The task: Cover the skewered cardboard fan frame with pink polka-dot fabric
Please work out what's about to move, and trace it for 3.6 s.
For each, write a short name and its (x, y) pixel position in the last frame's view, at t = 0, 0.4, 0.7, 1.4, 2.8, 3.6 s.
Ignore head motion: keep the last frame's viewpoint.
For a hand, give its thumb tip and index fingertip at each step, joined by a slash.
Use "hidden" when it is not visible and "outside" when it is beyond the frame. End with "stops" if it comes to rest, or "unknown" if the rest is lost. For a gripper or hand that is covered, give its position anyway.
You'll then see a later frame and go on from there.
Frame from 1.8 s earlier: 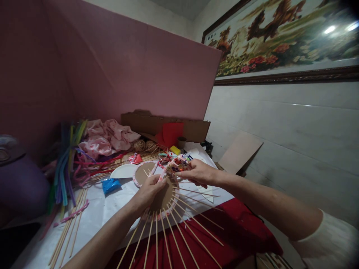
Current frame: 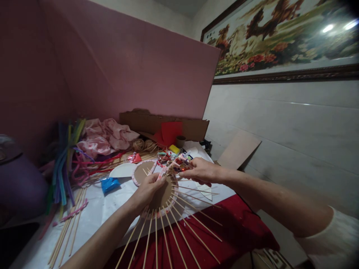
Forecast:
floral-patterned hot glue gun: (182, 165) (182, 164) (184, 160) (182, 162) (183, 164) (214, 137)
right hand: (180, 175)/(193, 178) (179, 174)/(193, 177) (179, 170)/(194, 174) (177, 172)/(192, 174) (181, 173)/(195, 176) (209, 144)/(207, 150)

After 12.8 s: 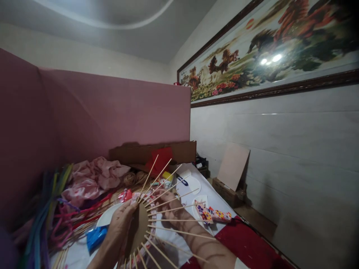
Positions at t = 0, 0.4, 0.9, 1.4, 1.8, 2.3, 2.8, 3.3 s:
cardboard fan frame with wooden skewers: (138, 229) (131, 220) (122, 218) (120, 217) (120, 216) (116, 215) (119, 217) (123, 219)
pink polka-dot fabric strip: (144, 198) (142, 196) (136, 198) (135, 199) (136, 197) (135, 200) (136, 200) (139, 199)
left hand: (141, 202)/(141, 202) (127, 198)/(128, 196) (115, 199)/(118, 197) (111, 200)/(114, 199) (112, 201)/(114, 199) (107, 203)/(107, 205) (109, 205)/(111, 207) (114, 203)/(117, 204)
right hand: (158, 191)/(156, 192) (161, 190)/(160, 191) (166, 190)/(166, 190) (166, 189)/(165, 189) (164, 192)/(164, 190) (165, 189)/(164, 191) (165, 190)/(163, 192) (157, 201)/(157, 199)

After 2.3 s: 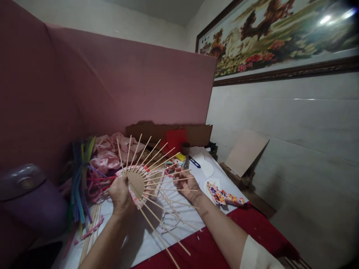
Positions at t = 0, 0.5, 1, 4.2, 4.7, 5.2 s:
cardboard fan frame with wooden skewers: (137, 185) (140, 187) (143, 189) (159, 204) (162, 206) (162, 207)
pink polka-dot fabric strip: (153, 174) (154, 175) (156, 174) (164, 175) stops
left hand: (129, 175)/(129, 176) (130, 176)/(132, 178) (135, 175)/(137, 176) (163, 185)/(167, 187) (167, 188)/(171, 188) unknown
right hand: (180, 168)/(178, 170) (180, 169)/(178, 170) (172, 178)/(172, 176) (171, 161)/(168, 161) (169, 163)/(167, 164) (167, 167)/(167, 167)

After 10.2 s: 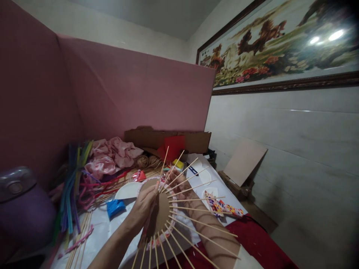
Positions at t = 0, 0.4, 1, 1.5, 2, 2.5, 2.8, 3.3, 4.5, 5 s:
cardboard fan frame with wooden skewers: (160, 213) (159, 211) (159, 209) (160, 212) (162, 212) (163, 213) (162, 214) (166, 221) stops
floral-patterned hot glue gun: (219, 207) (219, 207) (222, 208) (225, 199) (223, 205) (230, 187) (236, 177) (191, 192) (179, 191) (181, 189)
pink polka-dot fabric strip: (164, 182) (164, 183) (162, 185) (163, 186) (164, 187) (164, 188) (163, 187) (169, 194) stops
left hand: (160, 187)/(168, 187) (157, 186)/(163, 184) (157, 187)/(161, 189) (161, 188)/(167, 187) (162, 188)/(168, 187) (162, 189)/(168, 188) (164, 191)/(170, 190) (169, 194)/(176, 199) (170, 195)/(176, 201) (170, 195)/(174, 204)

